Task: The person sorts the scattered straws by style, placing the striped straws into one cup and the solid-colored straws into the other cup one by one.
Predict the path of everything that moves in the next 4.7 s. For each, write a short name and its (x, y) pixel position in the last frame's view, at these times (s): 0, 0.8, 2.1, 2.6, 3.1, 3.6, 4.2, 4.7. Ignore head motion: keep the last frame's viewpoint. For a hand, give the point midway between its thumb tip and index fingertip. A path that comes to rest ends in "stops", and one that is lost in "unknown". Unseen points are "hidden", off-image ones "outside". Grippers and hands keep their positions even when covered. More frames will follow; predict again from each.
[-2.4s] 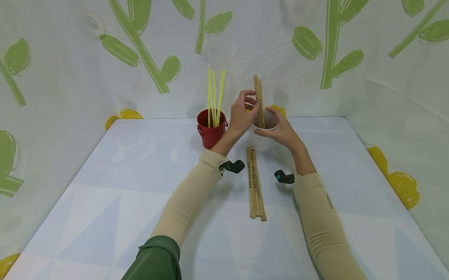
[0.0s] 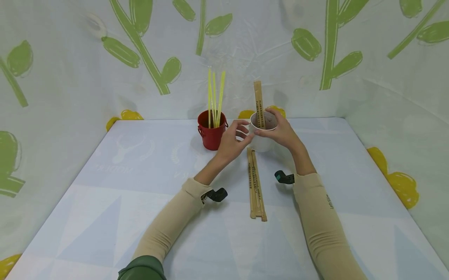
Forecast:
brown paper-wrapped straw: (250, 183) (250, 183) (250, 183) (250, 183) (250, 183) (246, 183) (239, 182) (236, 181)
left hand: (249, 129) (248, 137) (251, 153) (252, 155) (251, 157) (245, 167) (242, 166) (242, 163)

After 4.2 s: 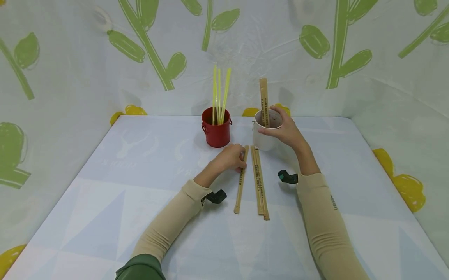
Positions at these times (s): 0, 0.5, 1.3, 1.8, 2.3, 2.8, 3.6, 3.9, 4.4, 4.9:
brown paper-wrapped straw: (241, 180) (239, 179) (238, 178) (237, 176) (239, 169) (241, 165) (242, 159) (245, 157) (248, 152) (252, 145)
left hand: (245, 164) (245, 161) (246, 162) (246, 163) (249, 158) (249, 152) (248, 146) (249, 141) (249, 136) (252, 129)

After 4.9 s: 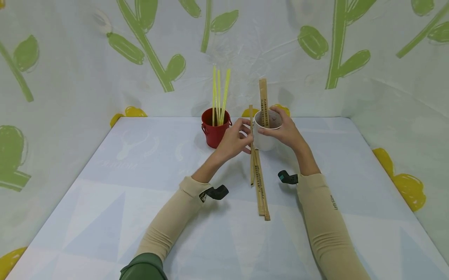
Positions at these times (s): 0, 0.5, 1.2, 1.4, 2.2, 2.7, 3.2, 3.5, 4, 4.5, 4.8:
brown paper-wrapped straw: (252, 145) (256, 131) (256, 103) (255, 89) (255, 91) (258, 99) (262, 104) (262, 105) (262, 104) (261, 105) (258, 105)
left hand: (252, 130) (255, 115) (256, 91) (255, 82) (253, 82) (258, 94) (261, 101) stops

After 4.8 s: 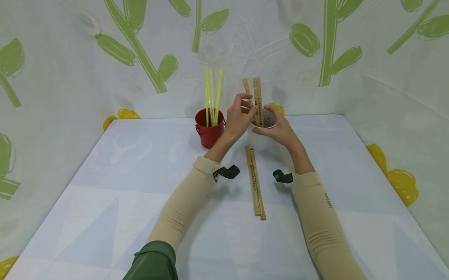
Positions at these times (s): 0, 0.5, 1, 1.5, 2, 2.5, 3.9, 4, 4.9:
left hand: (253, 101) (253, 107) (252, 117) (248, 125) (251, 133) (250, 138) (253, 155) stops

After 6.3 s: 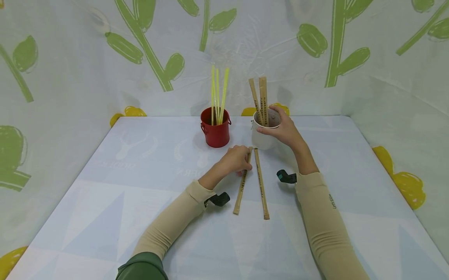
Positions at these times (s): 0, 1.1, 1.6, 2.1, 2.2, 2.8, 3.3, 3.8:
brown paper-wrapped straw: (243, 180) (238, 179) (237, 176) (236, 170) (236, 169) (238, 160) (243, 153) (249, 139)
left hand: (250, 166) (248, 165) (247, 160) (246, 151) (246, 149) (246, 141) (250, 135) (251, 121)

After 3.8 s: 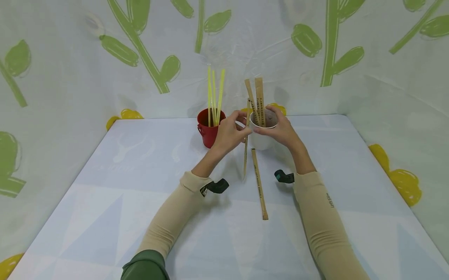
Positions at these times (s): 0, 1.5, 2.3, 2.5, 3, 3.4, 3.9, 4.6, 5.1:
brown paper-wrapped straw: (246, 140) (252, 84) (258, 94) (259, 98) (260, 103) (259, 104) (257, 104) (257, 103) (252, 103)
left hand: (248, 121) (250, 71) (256, 83) (256, 89) (258, 98) (257, 101) (257, 100) (255, 100) (253, 103)

